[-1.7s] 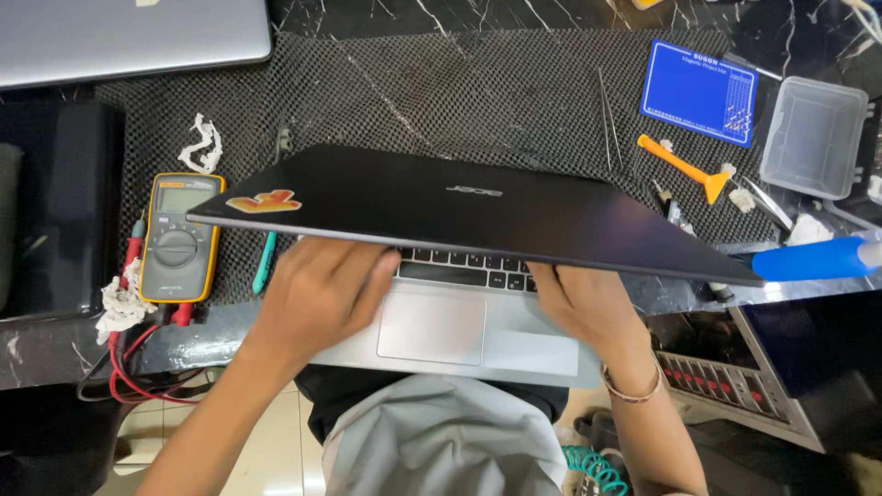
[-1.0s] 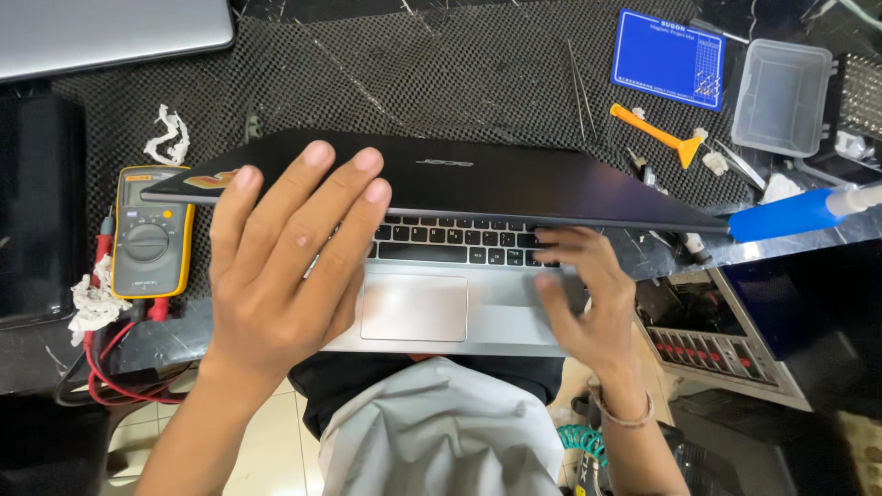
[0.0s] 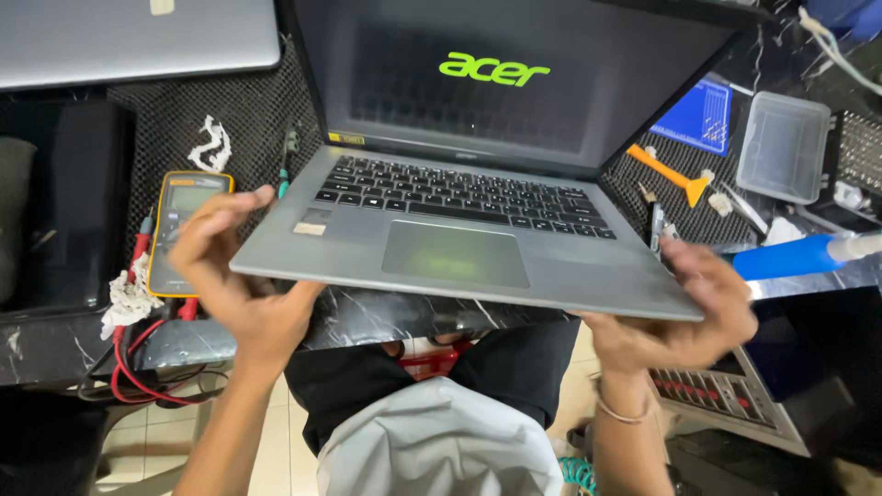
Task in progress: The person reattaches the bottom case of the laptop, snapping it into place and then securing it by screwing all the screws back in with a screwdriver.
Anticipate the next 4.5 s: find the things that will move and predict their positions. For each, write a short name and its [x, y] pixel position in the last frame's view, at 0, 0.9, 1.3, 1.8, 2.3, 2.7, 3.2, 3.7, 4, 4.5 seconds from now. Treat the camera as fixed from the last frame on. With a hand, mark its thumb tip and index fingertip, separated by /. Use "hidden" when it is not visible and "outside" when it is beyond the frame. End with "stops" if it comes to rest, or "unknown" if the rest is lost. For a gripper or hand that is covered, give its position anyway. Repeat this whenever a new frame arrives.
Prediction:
silver Acer laptop with black lid: [469, 186] [495, 128] [489, 145] [484, 123] [484, 121] [481, 120] [464, 138] [461, 160] stops
left hand: [329, 262]/[235, 229] [328, 186]/[198, 129] [353, 154]/[274, 113] [353, 146]/[297, 80] [375, 180]/[311, 107] [383, 208]/[311, 116] [368, 237]/[273, 150] [414, 278]/[264, 201] [424, 271]/[281, 209] [383, 272]/[259, 193]
right hand: [578, 320]/[688, 285] [729, 194]/[868, 116] [647, 151]/[698, 115] [589, 132]/[679, 78] [522, 209]/[664, 142] [485, 244]/[617, 174] [501, 244]/[617, 171] [502, 259]/[620, 179] [499, 260]/[613, 185] [498, 264]/[611, 187]

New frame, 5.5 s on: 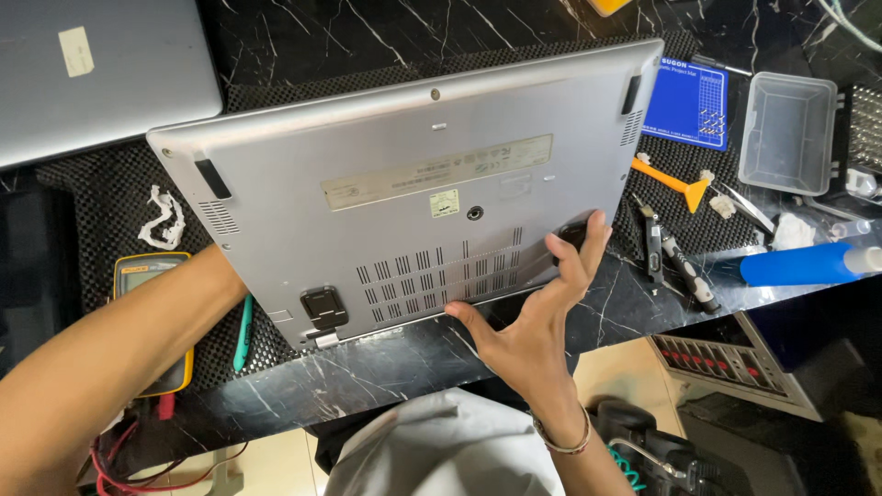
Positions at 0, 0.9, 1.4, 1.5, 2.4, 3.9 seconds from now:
silver Acer laptop with black lid: [430, 201] [447, 194] [417, 216] [418, 219] [447, 236] [468, 222]
left hand: [301, 180]/[321, 191] [346, 236]/[361, 260] [266, 212]/[313, 236] [275, 229]/[319, 243] [429, 323]/[460, 282] [432, 146]/[505, 180]
right hand: [450, 314]/[546, 248] [386, 332]/[445, 283] [404, 323]/[503, 263] [409, 327]/[505, 260] [505, 285]/[510, 239] [514, 230]/[506, 202]

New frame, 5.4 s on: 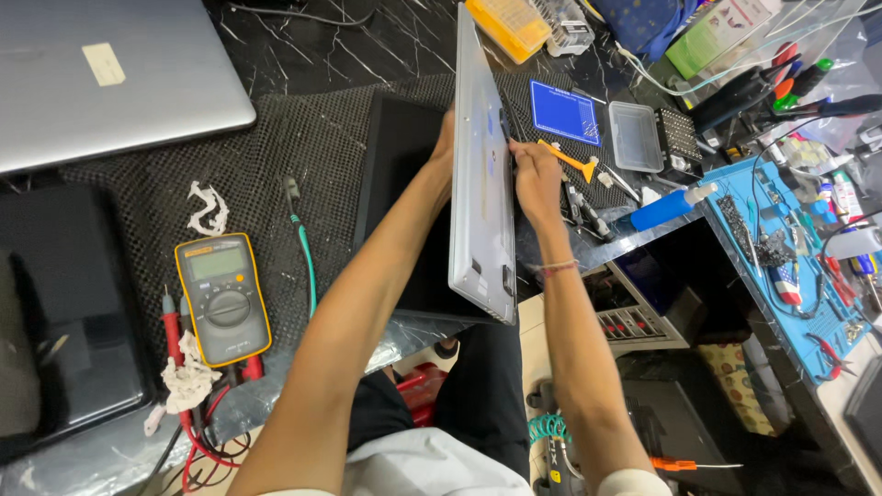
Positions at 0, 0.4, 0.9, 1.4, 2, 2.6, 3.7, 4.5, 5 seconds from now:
left hand: [479, 88]/[502, 109] [478, 147]/[492, 164] [469, 168]/[493, 190] [471, 169]/[503, 178] [460, 226]/[481, 233] [457, 250]/[478, 249] [452, 300]/[431, 254] [466, 211]/[496, 217] [449, 223]/[484, 210]
right hand: [522, 156]/[507, 149] [528, 196]/[512, 190] [529, 208]/[515, 192] [530, 211]/[515, 192] [530, 214]/[515, 196] [534, 244]/[517, 232] [523, 261]/[519, 245] [525, 243]/[516, 240] [523, 240]/[515, 239]

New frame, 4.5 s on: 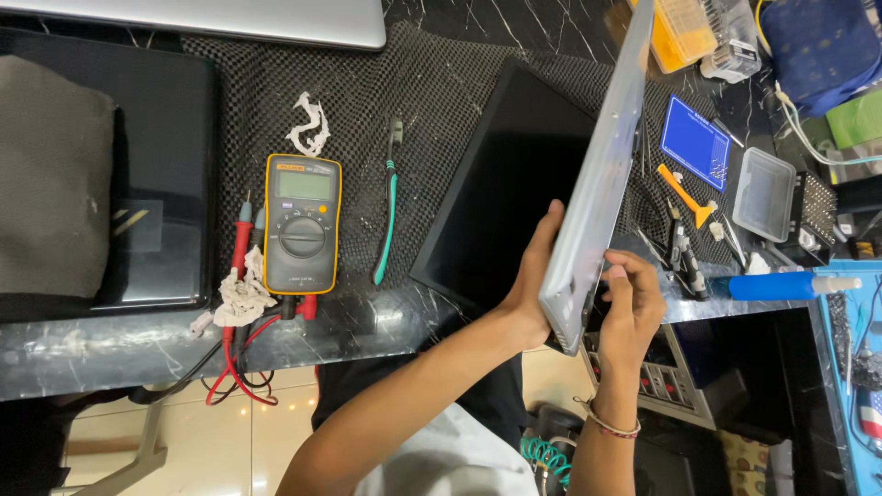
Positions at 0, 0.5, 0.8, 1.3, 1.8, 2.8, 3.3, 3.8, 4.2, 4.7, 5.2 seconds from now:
silver Acer laptop with black lid: [593, 193] [590, 192] [585, 193] [586, 194] [583, 193] [546, 201] [542, 203] [533, 208] [534, 212] [543, 227] [531, 204]
left hand: [573, 218]/[595, 234] [556, 225]/[592, 223] [546, 220]/[590, 218] [522, 259]/[564, 205] [603, 446]/[631, 425] [498, 291]/[493, 273] [534, 354]/[508, 267] [544, 338]/[501, 295] [530, 349]/[476, 345] [509, 340]/[478, 330] [502, 288]/[471, 222]
right hand: [622, 274]/[611, 266] [621, 270]/[611, 265] [620, 270]/[610, 264] [620, 272]/[610, 266] [621, 270]/[608, 271] [593, 263]/[600, 256] [604, 215]/[616, 206] [595, 110]/[592, 126] [610, 108]/[612, 132] [635, 143]/[636, 185] [654, 209]/[633, 225]

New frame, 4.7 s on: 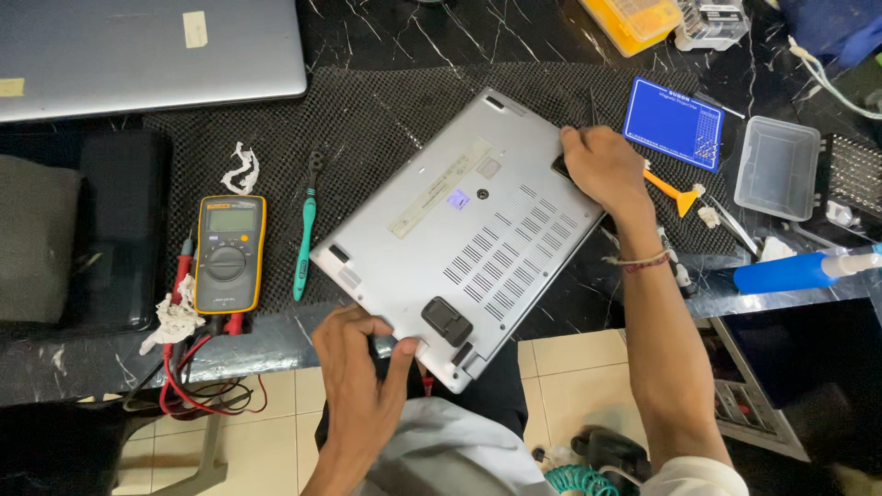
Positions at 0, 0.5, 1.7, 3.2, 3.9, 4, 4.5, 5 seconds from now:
silver Acer laptop with black lid: [471, 234] [455, 212] [453, 229] stops
black and silver precision screwdriver: [673, 262] [673, 262] [673, 262] [696, 264] [667, 283] [657, 280] [661, 271] [650, 278]
left hand: [414, 349]/[387, 341] [408, 298]/[367, 237] [527, 277]/[533, 234] [689, 235]/[703, 232] [658, 237]/[663, 244] [650, 231]/[657, 237] [671, 220]/[673, 228] [667, 224]/[668, 231]
right hand: [569, 136]/[582, 179] [598, 201]/[591, 221] [525, 267]/[528, 241] [710, 289]/[722, 268] [679, 312]/[690, 294] [674, 311]/[685, 291] [661, 312]/[681, 296] [648, 318]/[670, 300]

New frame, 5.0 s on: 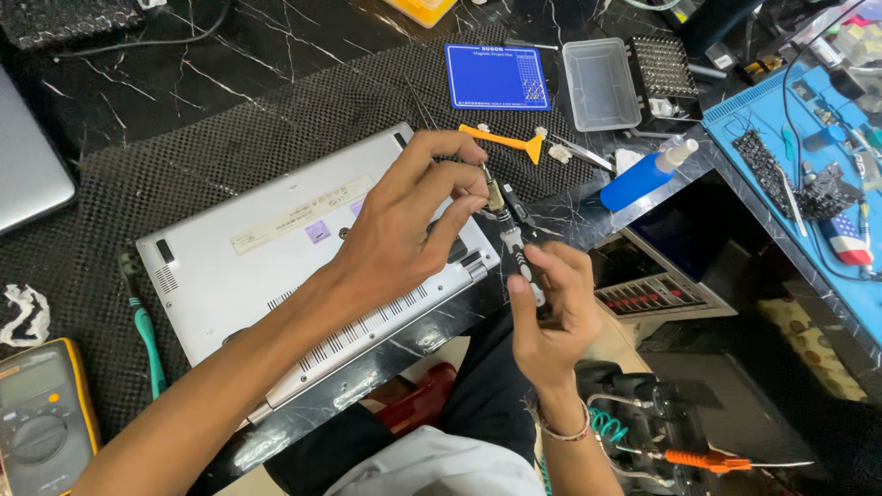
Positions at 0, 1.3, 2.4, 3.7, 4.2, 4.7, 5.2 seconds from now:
black and silver precision screwdriver: [513, 241] [577, 161] [575, 156] [430, 264] [414, 244] [365, 187] [243, 148]
tiny case screw: hidden hidden [531, 105] [361, 214] [312, 231] [283, 228] [206, 227]
left hand: [476, 199]/[482, 205] [513, 99]/[518, 92] [526, 102]/[525, 112] [360, 226]/[370, 222] [305, 245]/[320, 239] [270, 247]/[274, 223] [180, 214]/[201, 200]
right hand: [520, 284]/[532, 259] [571, 203]/[577, 190] [575, 203]/[575, 202] [469, 295]/[466, 293] [440, 260]/[463, 236] [398, 184]/[434, 136] [263, 156]/[279, 84]

